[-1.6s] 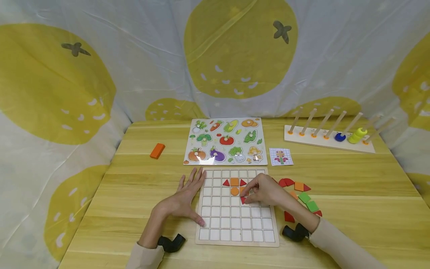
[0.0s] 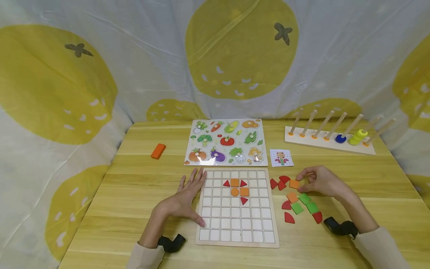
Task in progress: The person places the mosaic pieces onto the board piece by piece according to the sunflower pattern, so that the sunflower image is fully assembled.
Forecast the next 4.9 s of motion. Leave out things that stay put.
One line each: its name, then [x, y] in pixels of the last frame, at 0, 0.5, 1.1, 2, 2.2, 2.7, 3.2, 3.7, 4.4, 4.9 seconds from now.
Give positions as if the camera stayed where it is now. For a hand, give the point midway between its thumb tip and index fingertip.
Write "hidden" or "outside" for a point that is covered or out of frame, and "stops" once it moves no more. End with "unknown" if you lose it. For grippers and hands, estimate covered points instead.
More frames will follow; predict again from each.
orange square tile: [294, 184] [293, 182] [283, 181] [238, 201] stops
right hand: [293, 187] [291, 184] [282, 184] [234, 203] [234, 202] [231, 203] [232, 202] [266, 188] [302, 189] [298, 184]

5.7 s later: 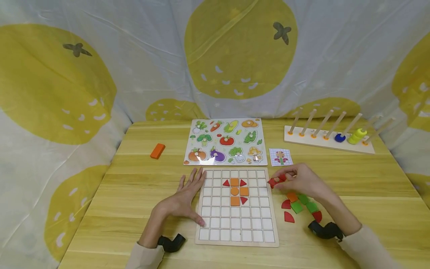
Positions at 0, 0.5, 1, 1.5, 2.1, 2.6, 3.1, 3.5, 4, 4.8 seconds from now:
red triangle tile: [271, 182] [229, 199] stops
orange square tile: [292, 197] [292, 197] [292, 197] [292, 197] [292, 197] [292, 197] [292, 195] [292, 186] [292, 186] [262, 182]
right hand: [270, 185] [227, 201] [222, 203] [221, 202] [237, 192] [276, 186] [288, 196] [290, 188] [290, 188] [260, 185]

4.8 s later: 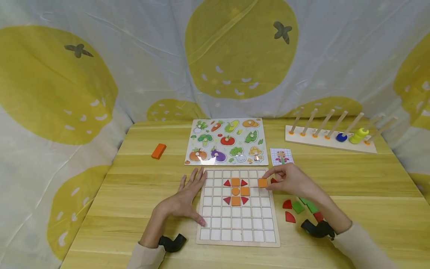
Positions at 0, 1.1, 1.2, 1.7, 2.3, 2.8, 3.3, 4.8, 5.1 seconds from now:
orange square tile: [263, 182] [227, 191] stops
red quarter-circle tile: [288, 205] [288, 205] [288, 205] [288, 205] [288, 205] [287, 204] [283, 195] [248, 207] [246, 213]
right hand: [261, 185] [223, 193] [223, 192] [227, 187] [281, 187] [283, 204] [279, 198] [245, 209] [243, 215]

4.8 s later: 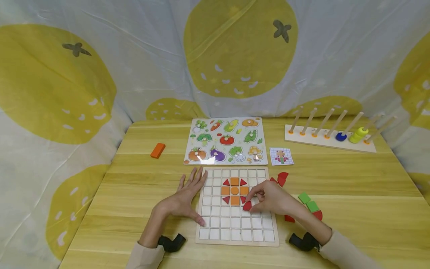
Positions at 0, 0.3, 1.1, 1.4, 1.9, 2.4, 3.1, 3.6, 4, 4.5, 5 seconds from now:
green square tile: [304, 197] [304, 197] [304, 197] [304, 197] [304, 197] [304, 197] [304, 197] [296, 192] [293, 189] [292, 188] [254, 198]
green square tile: [312, 206] [312, 206] [312, 206] [312, 206] [312, 206] [312, 206] [312, 206] [304, 200] stops
right hand: [244, 209] [242, 215] [242, 214] [242, 215] [241, 215] [242, 214] [302, 193] [296, 191] [292, 189] [290, 189] [253, 201]

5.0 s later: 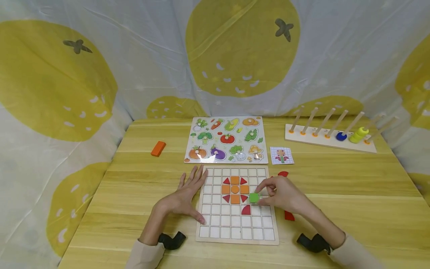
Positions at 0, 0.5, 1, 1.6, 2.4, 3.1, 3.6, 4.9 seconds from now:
green square tile: [254, 197] [237, 209] stops
green square tile: [303, 199] [303, 199] [303, 199] [303, 199] [303, 199] [299, 193] [268, 197] [236, 221]
right hand: [253, 200] [236, 211] [233, 212] [234, 209] [300, 197] [297, 194] [266, 200] [231, 223]

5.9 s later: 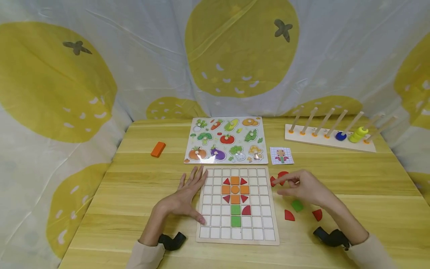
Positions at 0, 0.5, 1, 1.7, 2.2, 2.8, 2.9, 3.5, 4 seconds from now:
red quarter-circle tile: [283, 173] [283, 175] [288, 178] [265, 194] [256, 209] [256, 210] [256, 210] [255, 210] [255, 214]
right hand: [271, 190] [280, 178] [285, 181] [262, 197] [253, 212] [251, 211] [251, 212] [248, 214] [249, 215]

